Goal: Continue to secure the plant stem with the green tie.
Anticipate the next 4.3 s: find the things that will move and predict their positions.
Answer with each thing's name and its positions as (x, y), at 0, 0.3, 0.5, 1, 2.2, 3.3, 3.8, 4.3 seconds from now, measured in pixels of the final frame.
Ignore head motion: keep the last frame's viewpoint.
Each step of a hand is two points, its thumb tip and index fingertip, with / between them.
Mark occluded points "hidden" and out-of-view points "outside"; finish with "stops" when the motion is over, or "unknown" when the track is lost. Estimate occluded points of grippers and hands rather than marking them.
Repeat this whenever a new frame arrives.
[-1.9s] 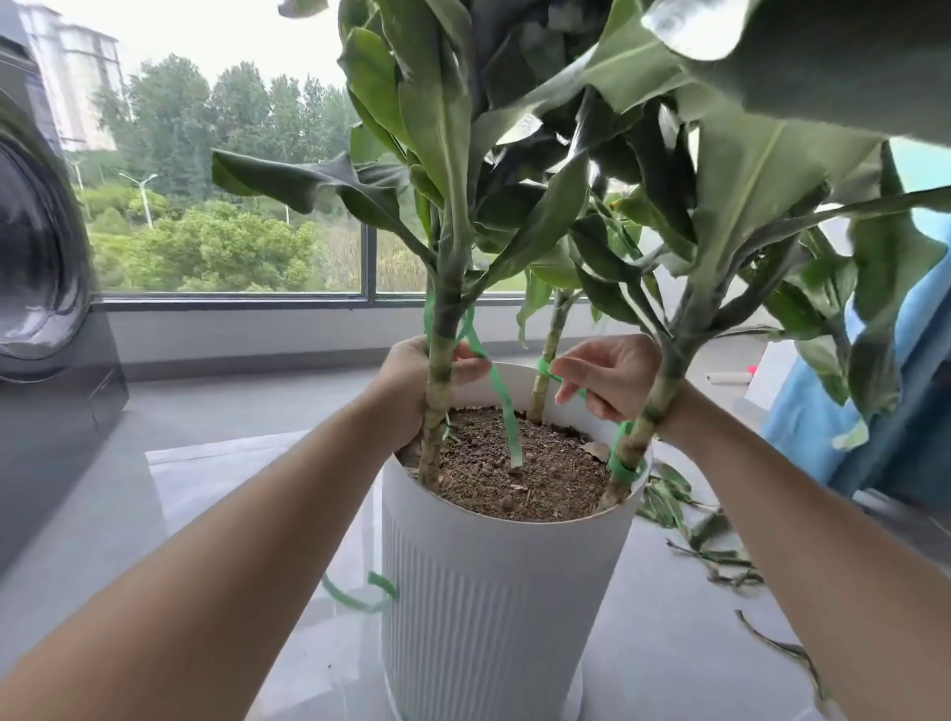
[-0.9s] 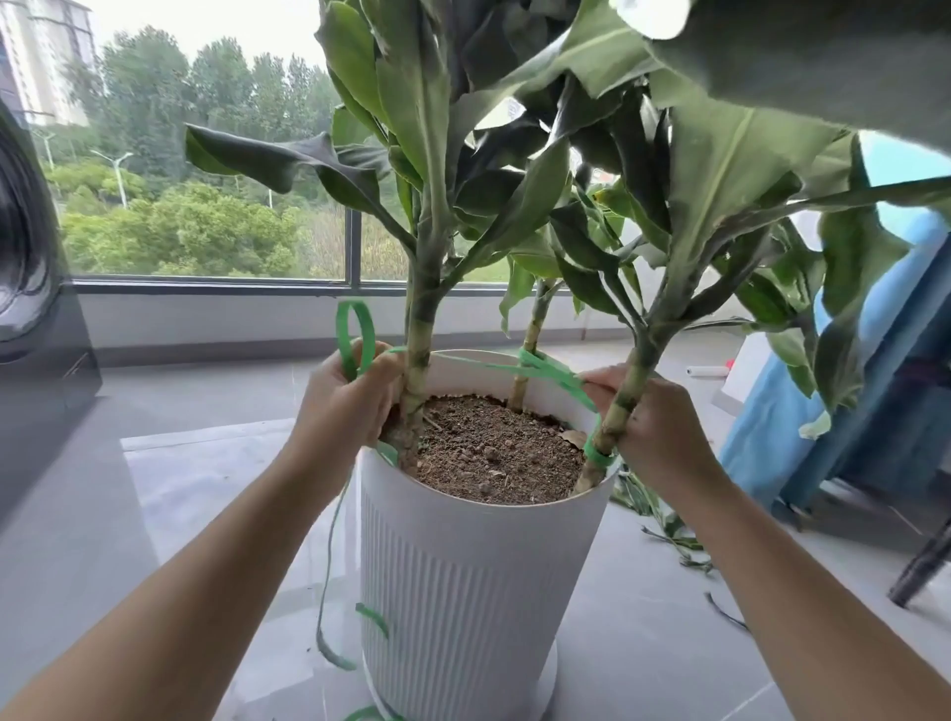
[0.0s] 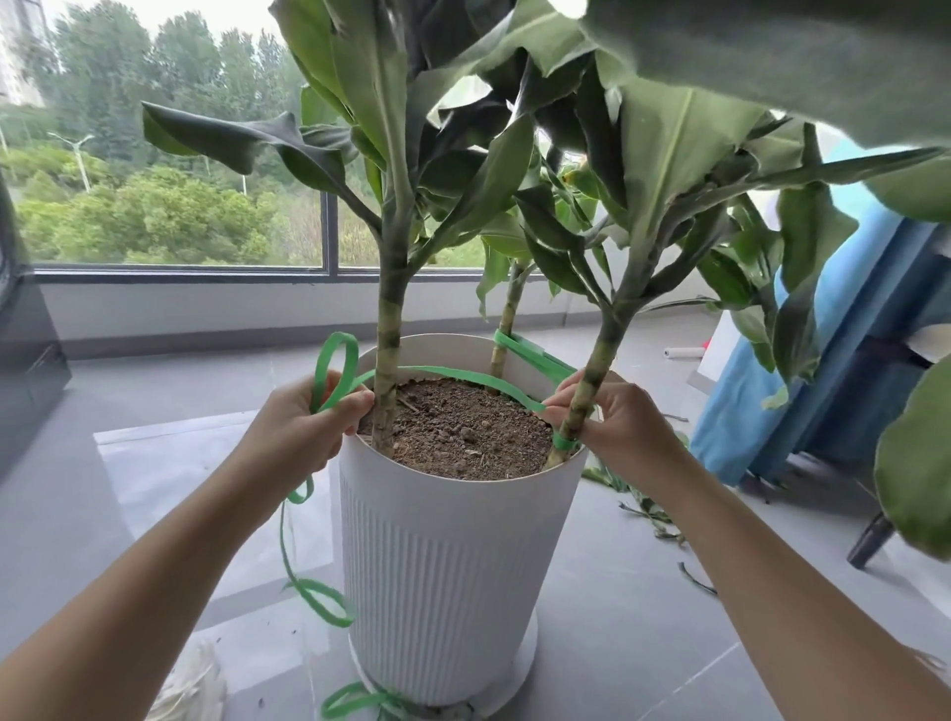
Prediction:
green plant tie ribbon: (453, 373) (458, 377) (463, 374) (467, 412) (451, 418) (469, 462) (473, 467) (516, 469)
left hand: (365, 395)/(364, 408) (366, 386)/(356, 415) (378, 387)/(363, 376) (350, 422)/(347, 443) (466, 471)/(476, 470) (478, 476)/(520, 460) (487, 493)/(509, 493) (511, 415)/(512, 424)
right hand: (540, 414)/(540, 416) (542, 413)/(537, 417) (564, 408)/(554, 404) (587, 435)/(592, 418) (542, 443)/(543, 439) (556, 433)/(545, 434) stops

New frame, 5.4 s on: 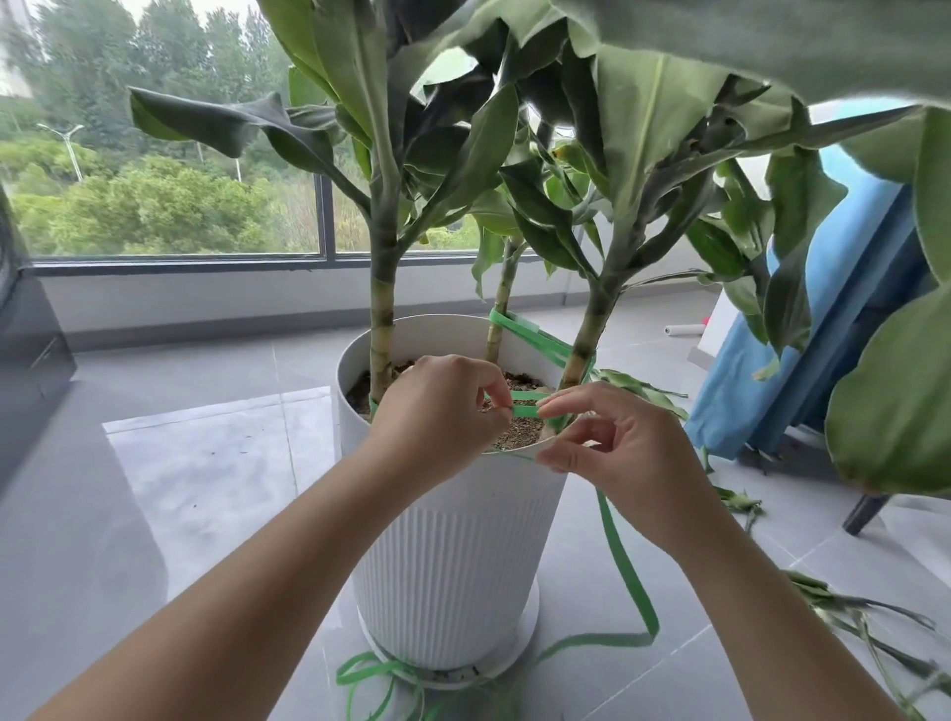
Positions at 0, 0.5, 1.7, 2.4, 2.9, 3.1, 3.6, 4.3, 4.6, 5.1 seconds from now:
green plant tie ribbon: (523, 410) (520, 448) (524, 397) (534, 412) (530, 416) (528, 416) (544, 415) (473, 412) stops
left hand: (507, 401)/(511, 409) (508, 404)/(512, 410) (524, 397)/(524, 398) (506, 382)/(508, 399) (498, 386)/(502, 404) (493, 385)/(500, 404) (527, 395)/(517, 407) (345, 338)/(333, 392) (424, 309)/(430, 330) (470, 327)/(477, 339)
right hand: (530, 454)/(537, 415) (547, 464)/(526, 424) (543, 415)/(541, 402) (557, 399)/(555, 397) (555, 411)/(549, 399) (553, 402)/(549, 405) (576, 402)/(583, 393) (570, 403)/(554, 398) (566, 403)/(555, 398) (563, 394)/(561, 389)

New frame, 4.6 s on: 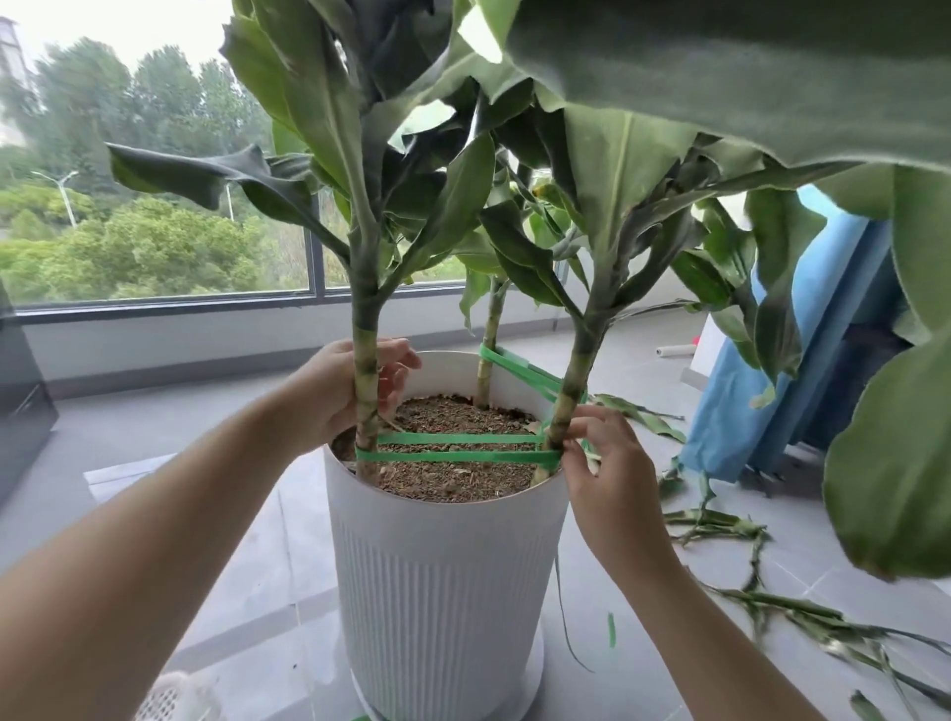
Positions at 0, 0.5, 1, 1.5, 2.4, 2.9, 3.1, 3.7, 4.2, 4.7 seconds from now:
left hand: (410, 351)/(417, 372) (457, 367)/(466, 379) (456, 368)/(466, 381) (481, 404)/(484, 412) (496, 419)/(511, 411) (494, 418)/(504, 409) (490, 416)/(502, 407) (489, 415)/(502, 407) (471, 372)/(489, 364) (472, 385)/(485, 373)
right hand: (559, 442)/(547, 439) (556, 432)/(554, 427) (557, 430)/(550, 419) (541, 427)/(525, 428) (574, 410)/(553, 413) (587, 411)/(576, 410) (588, 420)/(577, 415) (555, 382)/(549, 375) (495, 386)/(483, 379) (494, 389)/(487, 380)

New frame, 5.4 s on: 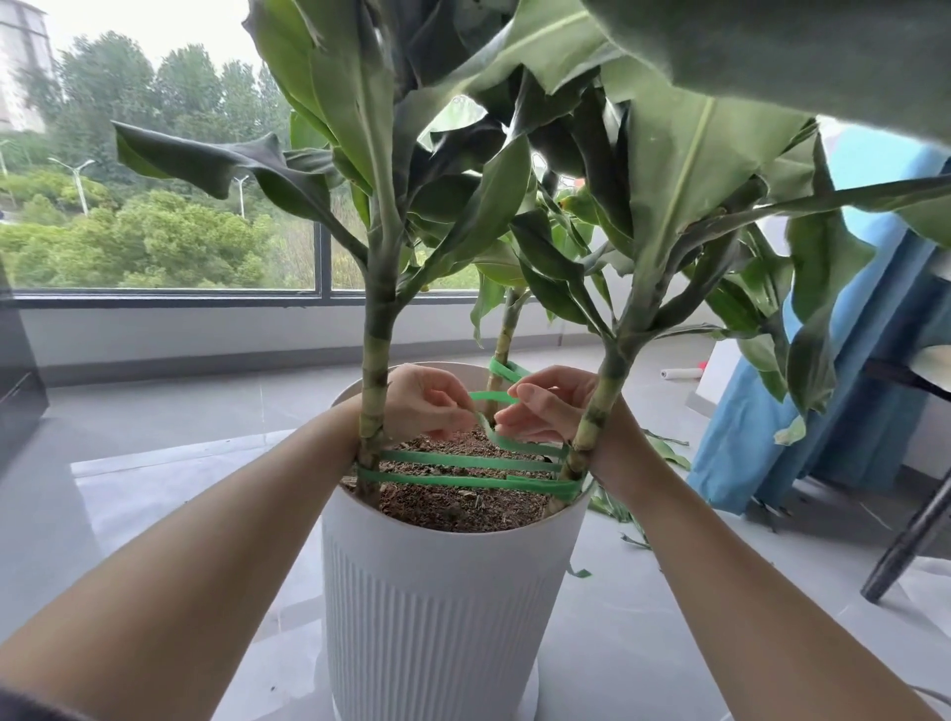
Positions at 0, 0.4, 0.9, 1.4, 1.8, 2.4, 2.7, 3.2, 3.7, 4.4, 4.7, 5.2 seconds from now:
green plant tie ribbon: (478, 462) (477, 462) (478, 461) (474, 460) (469, 460) (445, 459) (448, 463) (458, 471) (459, 474) (466, 475) (477, 475) (475, 478)
left hand: (473, 421)/(471, 417) (447, 405)/(429, 403) (430, 394)/(404, 396) (353, 395)/(320, 416) (320, 413)/(278, 468) (319, 446)/(330, 447) (314, 460)/(325, 458) (360, 500)/(353, 525) (393, 496)/(391, 517) (448, 504)/(428, 543) (464, 503)/(457, 531) (482, 505)/(478, 523)
right hand: (517, 393)/(510, 395) (556, 388)/(549, 387) (588, 404)/(587, 395) (559, 360)/(543, 358) (601, 431)/(558, 428) (516, 466)/(532, 441) (544, 467)/(540, 453) (547, 467)/(543, 454) (547, 468)/(543, 452) (539, 479)/(542, 433) (571, 518)/(563, 500) (512, 544)/(491, 540)

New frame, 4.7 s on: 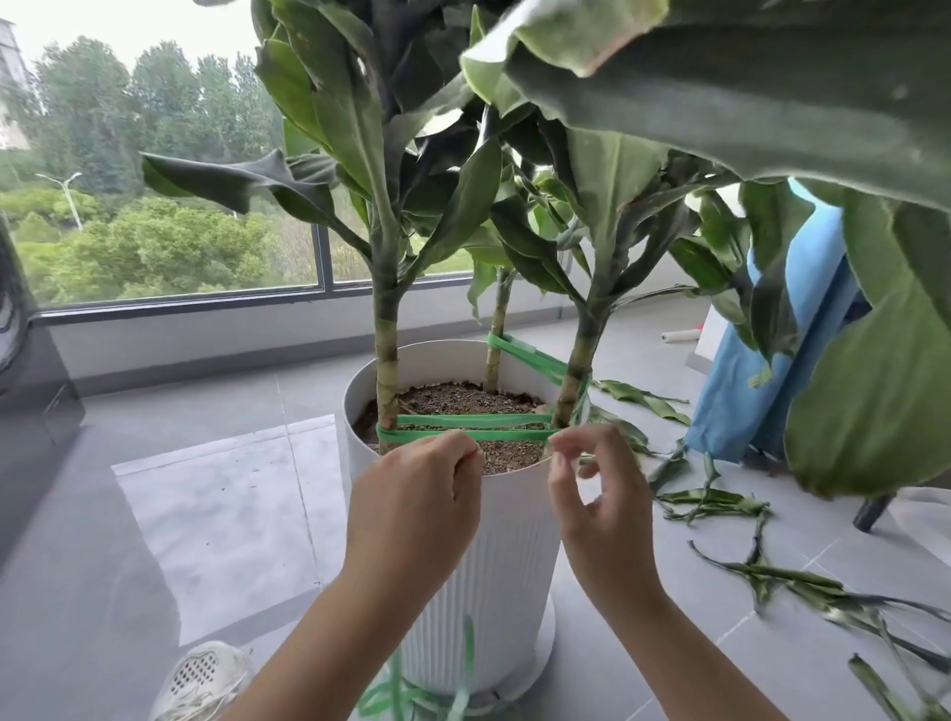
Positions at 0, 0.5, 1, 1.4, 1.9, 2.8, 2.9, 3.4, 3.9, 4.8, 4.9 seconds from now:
green plant tie ribbon: (478, 428) (477, 431) (481, 433) (480, 435) (496, 433) (498, 443) (497, 439) (501, 438) (498, 436) (472, 436) (471, 437)
left hand: (469, 452)/(465, 474) (485, 452)/(483, 467) (483, 451)/(493, 459) (488, 455)/(492, 466) (469, 443)/(459, 456) (436, 437)/(449, 428) (437, 436)/(447, 434) (440, 439)/(443, 442) (435, 440)/(443, 444) (429, 357)/(426, 363) (448, 363)/(449, 368)
right hand: (559, 456)/(552, 443) (512, 482)/(495, 481) (476, 489)/(464, 493) (478, 497)/(480, 520) (534, 479)/(524, 495) (552, 442)/(560, 460) (564, 433)/(569, 451) (572, 420)/(562, 425) (571, 388)/(562, 394) (566, 407)/(526, 401) (564, 410)/(526, 404)

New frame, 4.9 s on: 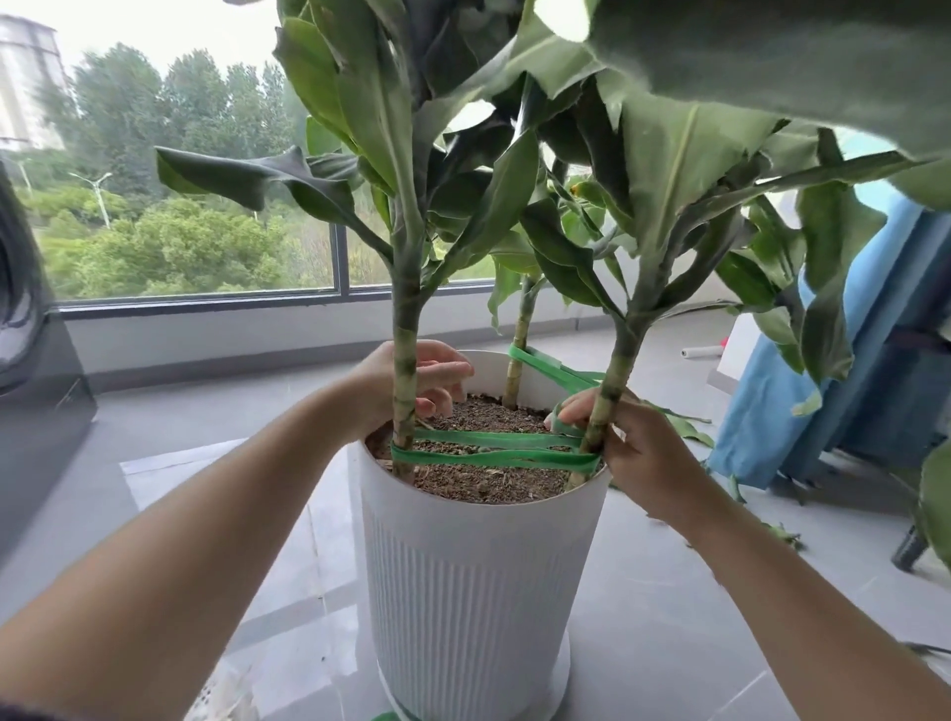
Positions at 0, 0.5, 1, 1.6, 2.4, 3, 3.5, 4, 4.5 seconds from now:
left hand: (471, 377)/(471, 382) (527, 410)/(551, 397) (522, 409)/(562, 403) (526, 413)/(565, 402) (494, 397)/(485, 375) (467, 413)/(472, 411) (427, 409)/(417, 415) (391, 430)/(385, 440) (393, 455)/(380, 482)
right hand: (594, 433)/(555, 425) (587, 434)/(552, 431) (607, 411)/(597, 412) (624, 387)/(638, 392) (541, 372)/(546, 371) (563, 364)/(552, 364) (570, 434)/(554, 413) (563, 434)/(561, 409) (560, 436)/(560, 410)

